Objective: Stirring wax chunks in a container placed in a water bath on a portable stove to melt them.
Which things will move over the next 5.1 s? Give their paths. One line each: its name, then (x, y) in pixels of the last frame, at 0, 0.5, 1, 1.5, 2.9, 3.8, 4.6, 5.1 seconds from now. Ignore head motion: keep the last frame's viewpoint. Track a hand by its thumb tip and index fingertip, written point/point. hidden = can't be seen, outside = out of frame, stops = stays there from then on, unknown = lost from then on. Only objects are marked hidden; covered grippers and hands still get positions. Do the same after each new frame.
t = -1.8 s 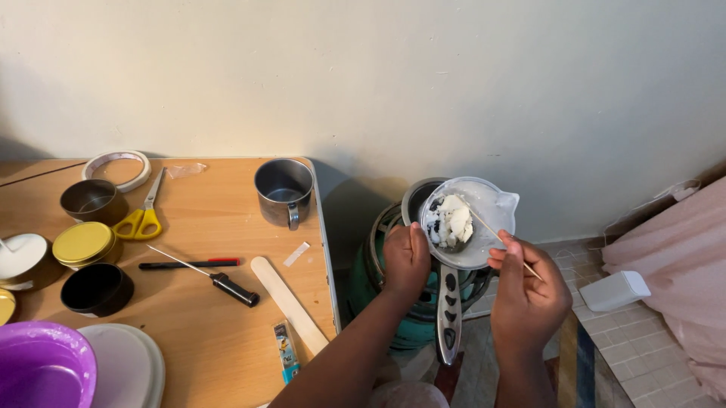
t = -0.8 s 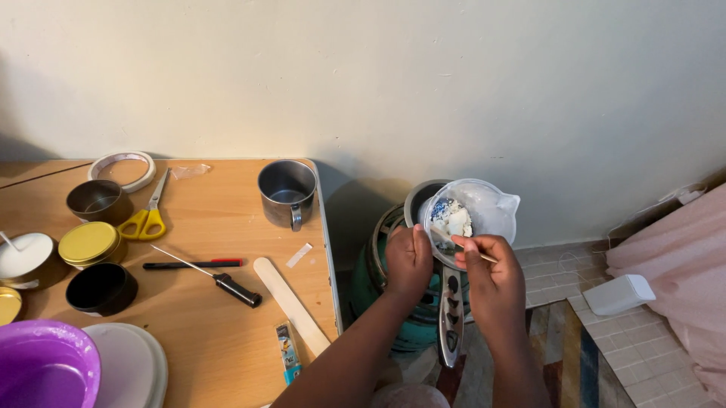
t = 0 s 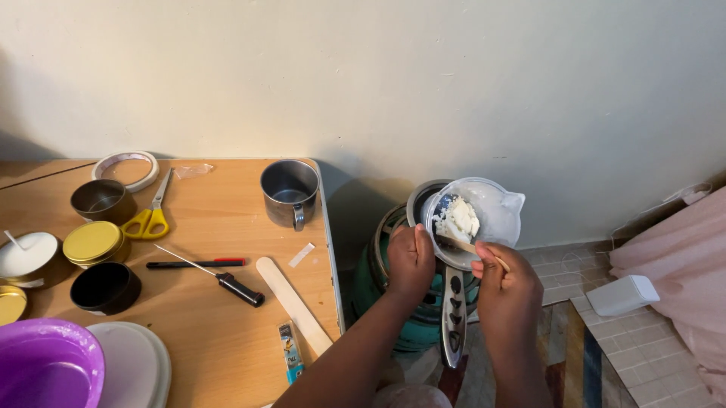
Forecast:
wooden stirring stick: (473, 250) (484, 237) (497, 240) (501, 231) (462, 232) (466, 249) (483, 235) (480, 224)
right hand: (491, 257)/(479, 244) (488, 245)/(482, 239) (512, 246)/(503, 234) (533, 251)/(523, 236) (472, 251)/(464, 235) (485, 255)/(472, 245) (500, 243)/(493, 232) (514, 230)/(507, 221)

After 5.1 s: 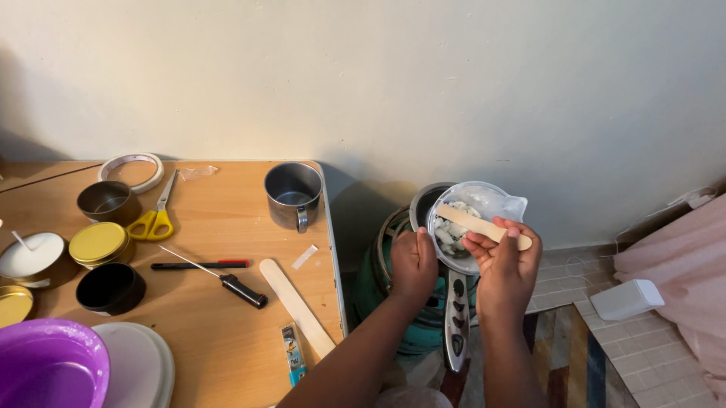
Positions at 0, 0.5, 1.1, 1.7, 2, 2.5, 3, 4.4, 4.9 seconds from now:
wooden stirring stick: (483, 228) (469, 244) (470, 257) (484, 240) (484, 237) (506, 234) (482, 228) (480, 252) (477, 252)
right hand: (517, 234)/(510, 224) (489, 238)/(474, 241) (470, 270)/(453, 268) (482, 251)/(477, 243) (487, 249)/(481, 240) (532, 247)/(526, 236) (502, 225)/(493, 230) (503, 251)/(488, 243) (500, 263)/(487, 248)

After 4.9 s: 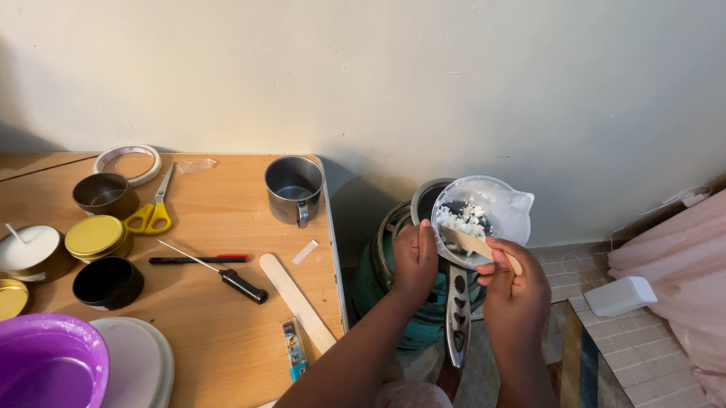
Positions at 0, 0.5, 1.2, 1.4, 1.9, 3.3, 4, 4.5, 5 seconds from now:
wooden stirring stick: (480, 247) (507, 238) (495, 250) (493, 244) (488, 244) (482, 246) (492, 248) (484, 250) (490, 250)
right hand: (504, 258)/(490, 243) (530, 248)/(515, 233) (519, 263)/(503, 247) (522, 270)/(504, 244) (507, 260)/(496, 245) (505, 247)/(485, 236) (515, 261)/(502, 247) (505, 259)/(491, 244) (513, 260)/(500, 246)

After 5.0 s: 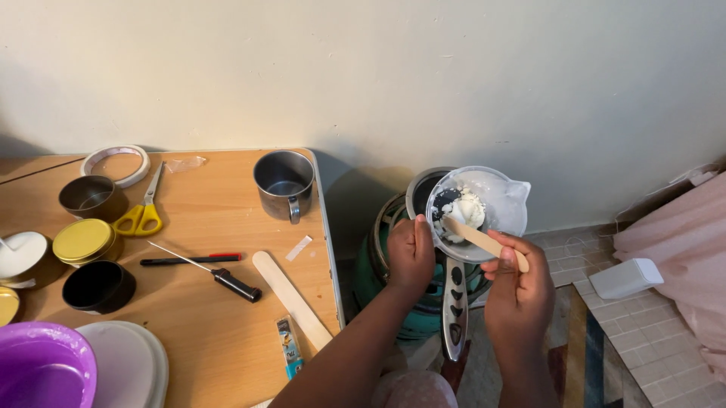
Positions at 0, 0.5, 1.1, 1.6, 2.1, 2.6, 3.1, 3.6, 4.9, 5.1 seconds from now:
wooden stirring stick: (484, 241) (466, 242) (491, 238) (508, 234) (497, 232) (483, 244) (492, 234) (496, 238) (468, 238) (460, 235)
right hand: (508, 251)/(495, 237) (482, 246)/(468, 233) (515, 259)/(500, 235) (536, 246)/(529, 230) (516, 245)/(510, 232) (504, 251)/(494, 241) (518, 249)/(508, 237) (517, 252)/(512, 237) (491, 246)/(479, 239) (479, 246)/(467, 235)

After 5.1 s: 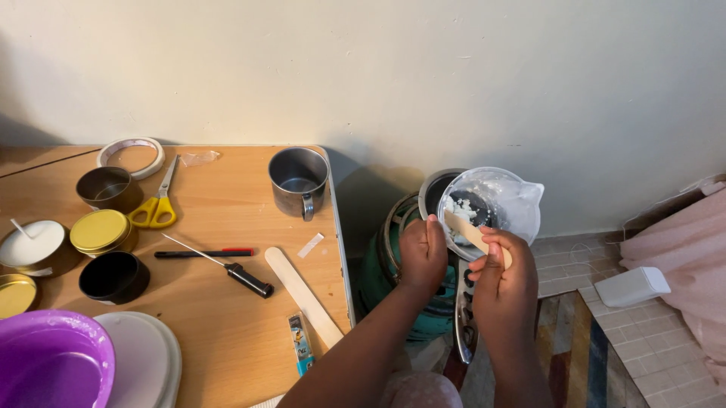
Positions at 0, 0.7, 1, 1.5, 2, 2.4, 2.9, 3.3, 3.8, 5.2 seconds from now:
wooden stirring stick: (476, 237) (493, 242) (488, 246) (499, 234) (505, 227) (512, 234) (496, 237) (499, 236) (494, 243) (490, 244)
right hand: (496, 248)/(484, 237) (519, 243)/(501, 234) (510, 251)/(493, 240) (519, 260)/(496, 243) (517, 250)/(501, 237) (532, 249)/(521, 238) (523, 247)/(506, 235) (527, 255)/(511, 237) (520, 248)/(500, 241) (517, 247)/(495, 239)

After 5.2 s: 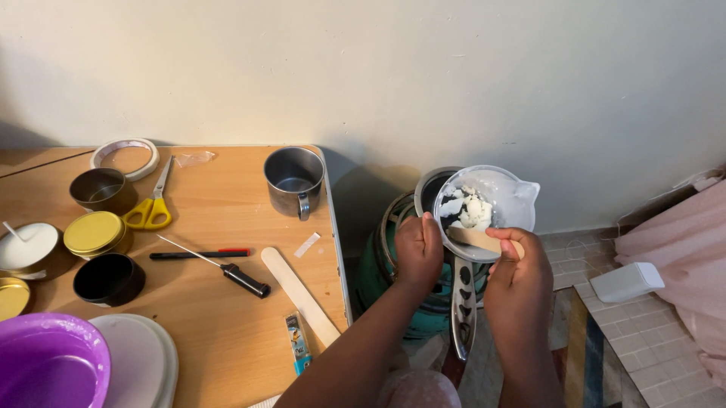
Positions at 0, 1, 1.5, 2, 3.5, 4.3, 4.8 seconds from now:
wooden stirring stick: (484, 240) (506, 230) (527, 231) (512, 228) (494, 224) (504, 225) (502, 223)
right hand: (511, 242)/(490, 235) (521, 244)/(519, 238) (542, 249)/(541, 240) (539, 242)/(543, 220) (498, 249)/(495, 226) (521, 257)/(512, 226) (511, 246)/(508, 224)

